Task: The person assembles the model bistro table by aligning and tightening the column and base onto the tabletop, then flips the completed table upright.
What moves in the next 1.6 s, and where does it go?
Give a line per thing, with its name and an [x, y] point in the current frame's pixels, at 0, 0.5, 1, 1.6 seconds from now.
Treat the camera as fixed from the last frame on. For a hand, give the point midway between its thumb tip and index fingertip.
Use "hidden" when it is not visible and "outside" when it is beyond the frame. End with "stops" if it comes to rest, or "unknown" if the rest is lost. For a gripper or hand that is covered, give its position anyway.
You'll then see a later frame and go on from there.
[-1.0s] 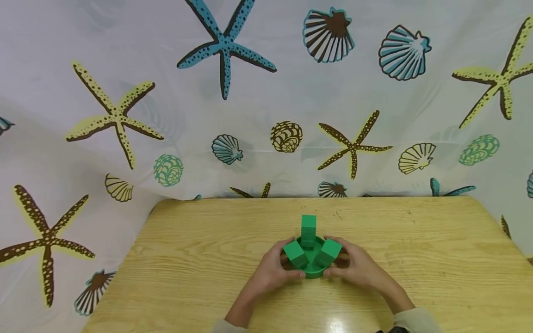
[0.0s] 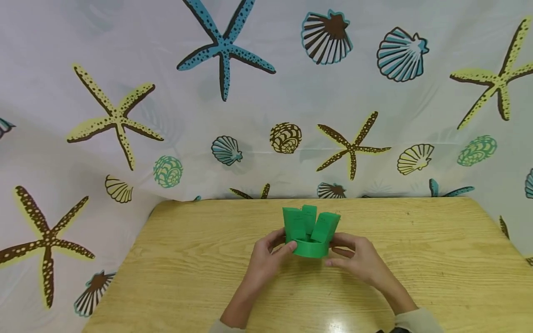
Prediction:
green three-legged model table: [311, 235] [306, 225] [305, 233] [305, 244]
right hand: [304, 240] [307, 226] stops

